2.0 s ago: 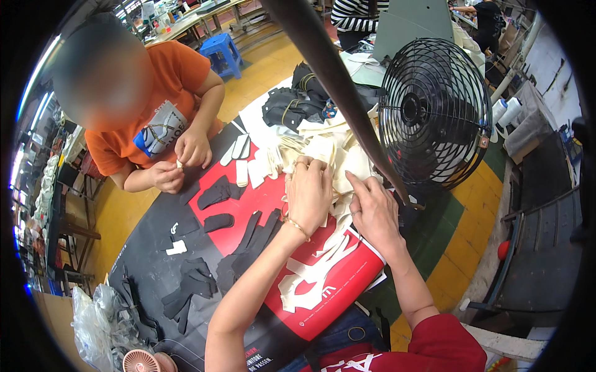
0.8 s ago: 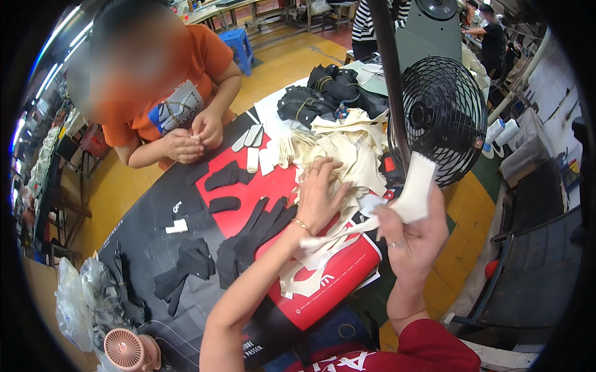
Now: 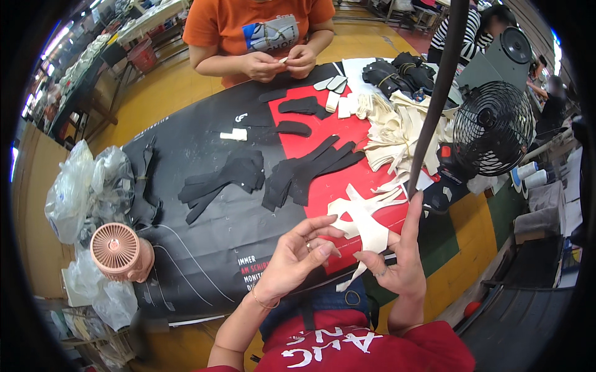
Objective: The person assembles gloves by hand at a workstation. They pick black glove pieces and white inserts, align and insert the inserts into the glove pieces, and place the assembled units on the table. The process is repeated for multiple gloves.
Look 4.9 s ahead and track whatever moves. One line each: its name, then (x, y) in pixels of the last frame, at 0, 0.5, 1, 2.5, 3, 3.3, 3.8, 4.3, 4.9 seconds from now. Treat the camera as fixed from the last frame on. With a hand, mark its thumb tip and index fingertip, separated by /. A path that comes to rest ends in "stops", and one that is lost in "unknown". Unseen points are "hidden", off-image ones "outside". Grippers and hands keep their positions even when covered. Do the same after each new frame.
white curved insert: (372, 234) (362, 237) (272, 265) (145, 289) (197, 265) (221, 254) (225, 242) (229, 239) (231, 233)
black glove piece: (242, 167) (242, 167) (242, 167) (237, 171) (270, 234) (271, 239) (276, 236) stops
left hand: (329, 243)/(334, 223) (298, 278)/(304, 251) (267, 256)/(272, 241) (150, 314)/(149, 314) (198, 277)/(196, 276) (220, 272)/(221, 266) (237, 269)/(237, 261) (242, 267)/(239, 259) (243, 259)/(241, 252)
right hand: (354, 258)/(409, 192) (342, 244)/(361, 220) (297, 265)/(296, 235) (235, 180)/(235, 166) (274, 237)/(279, 221) (280, 238)/(281, 226) (247, 270)/(245, 263) (249, 269)/(247, 262) (252, 261)/(249, 254)

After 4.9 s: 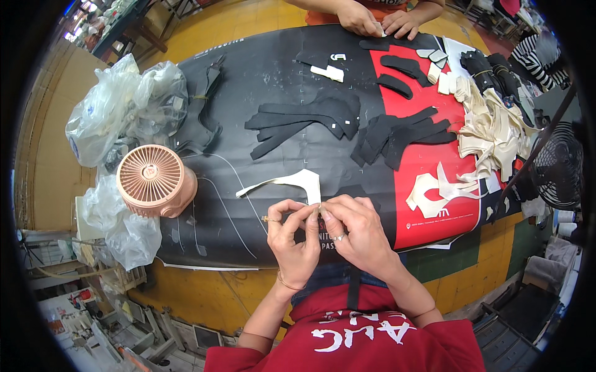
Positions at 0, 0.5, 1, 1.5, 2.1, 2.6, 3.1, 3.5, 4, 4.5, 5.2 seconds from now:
white curved insert: (306, 179) (350, 179) (363, 233) (364, 186) (356, 177) (358, 178) (357, 181) (341, 184) (335, 188) (334, 189) (284, 193)
white curved insert: hidden (178, 112) (265, 87) stops
black glove piece: (350, 191) (350, 191) (350, 191) (350, 191) (350, 191) (350, 191) (350, 191) (350, 191) (350, 191) (350, 191) (285, 196)
left hand: (312, 212)/(312, 204) (166, 120)/(170, 109) (345, 245)/(354, 229) (339, 206)/(335, 203) (336, 206)/(329, 205) (338, 205)/(331, 202) (338, 205)/(331, 202) (312, 214)/(307, 202) (280, 219)/(272, 210) (282, 217)/(272, 210) (264, 235)/(256, 224)
right hand: (325, 217)/(322, 209) (378, 198)/(376, 199) (378, 250)/(375, 242) (364, 206)/(377, 185) (360, 202)/(374, 183) (362, 203)/(383, 180) (374, 210)/(386, 188) (337, 232)/(341, 202) (340, 230)/(340, 203) unknown

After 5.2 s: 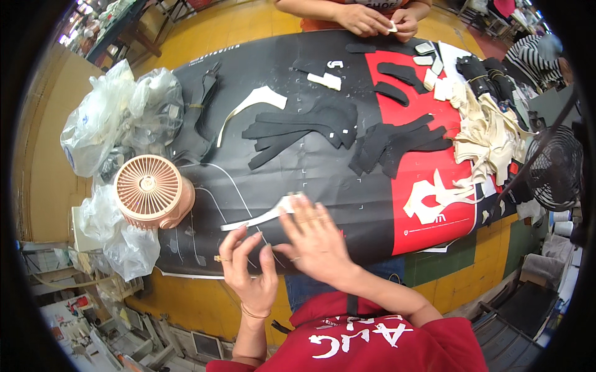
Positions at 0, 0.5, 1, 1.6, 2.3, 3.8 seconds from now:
white curved insert: (285, 206) (238, 202) (235, 207) stops
black glove piece: (283, 205) (239, 203) (236, 204) stops
black glove piece: (328, 117) (329, 117) (320, 116) (329, 112) (331, 111) (320, 148)
left hand: (264, 246)/(256, 235) (251, 224)/(239, 207) (264, 194)/(257, 179) (325, 223)/(324, 210) (317, 120)/(316, 114) (298, 151)/(299, 104)
right hand: (279, 245)/(282, 210) (339, 135)/(352, 115) (338, 132)/(345, 118) (352, 125)/(352, 111) (352, 120)/(357, 103) (341, 178)/(334, 132)

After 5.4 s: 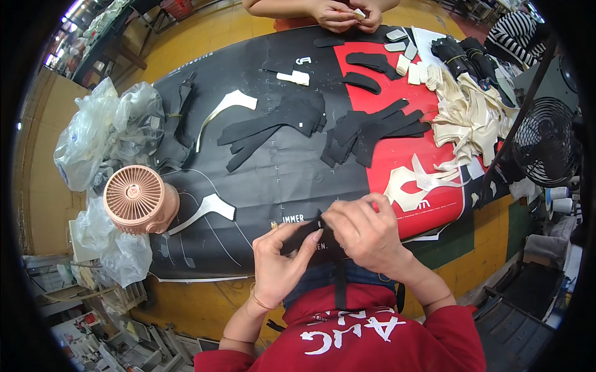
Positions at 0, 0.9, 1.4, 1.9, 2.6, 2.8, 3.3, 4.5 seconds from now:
white curved insert: (235, 99) (235, 99) (235, 99) (242, 101) (234, 100) (233, 101) (241, 108) (274, 137)
black glove piece: (304, 234) (324, 241) (324, 213) (314, 203) stops
left hand: (317, 233)/(313, 223) (322, 248)/(316, 236) (323, 201)/(314, 177) (245, 106)/(240, 96) (255, 112)/(254, 113) (255, 111)/(254, 113) (233, 117)/(237, 114) (277, 162)/(278, 148)
right hand: (337, 223)/(332, 212) (347, 229)/(347, 218) (383, 235)/(381, 229) (322, 271)/(321, 265) (310, 186)/(312, 181) (299, 149)/(300, 147) (247, 114)/(248, 123) (287, 156)/(288, 153)

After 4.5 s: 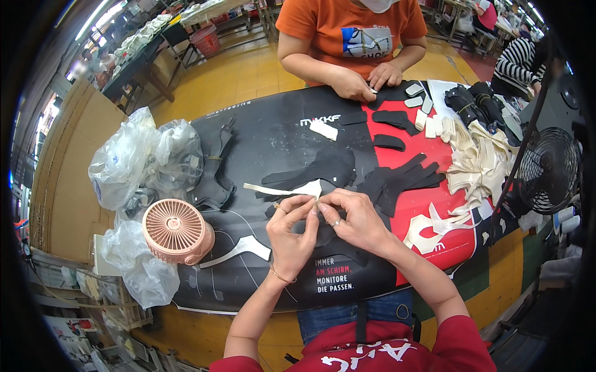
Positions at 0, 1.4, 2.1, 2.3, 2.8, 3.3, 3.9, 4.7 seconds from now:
white curved insert: (311, 189) (347, 221) (257, 188) stops
white curved insert: hidden (419, 202) (414, 228) (337, 262) (246, 254) (330, 287) (350, 250) (350, 247)
black glove piece: (346, 248) (346, 248) (346, 248) (346, 248) (353, 250) (351, 245) (355, 235) (355, 235)
left hand: (313, 211)/(315, 199) (346, 230)/(356, 196) (325, 232)/(315, 189) (336, 271)/(347, 258) (233, 287)/(246, 271) (317, 286)/(319, 296) (336, 263)/(333, 247) (337, 264)/(344, 250)
right hand: (323, 207)/(322, 203) (443, 221)/(431, 223) (436, 255)/(431, 249) (374, 289)/(369, 282) (350, 289)/(347, 260) (377, 259)/(369, 247) (362, 256)/(364, 249) (362, 254)/(364, 248)

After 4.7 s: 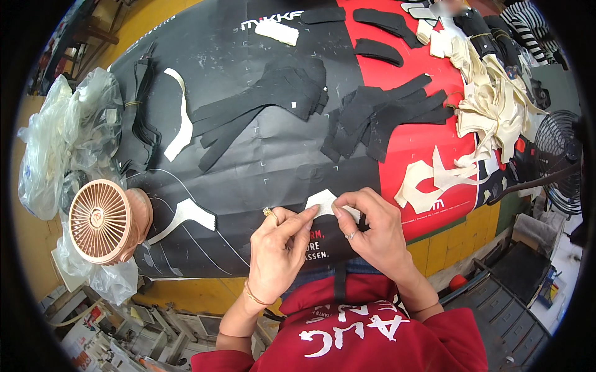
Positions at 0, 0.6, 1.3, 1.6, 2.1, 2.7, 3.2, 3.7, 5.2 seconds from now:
white curved insert: (322, 202) (322, 200) (324, 201) (324, 201) (318, 197) (334, 203) (339, 196) (340, 196) (352, 194)
left hand: (305, 224)/(314, 206) (305, 224)/(313, 204) (306, 225)/(314, 205) (306, 224)/(314, 205) (307, 221)/(311, 206) (322, 224)/(321, 205) (289, 239)/(286, 233) (289, 235)/(285, 235) (273, 247)/(265, 244)
right hand: (339, 210)/(342, 203) (337, 208)/(349, 187) (353, 210)/(366, 185) (354, 212)/(359, 203) (312, 254)/(320, 204) (322, 247)/(334, 193) (321, 246)/(321, 199) unknown

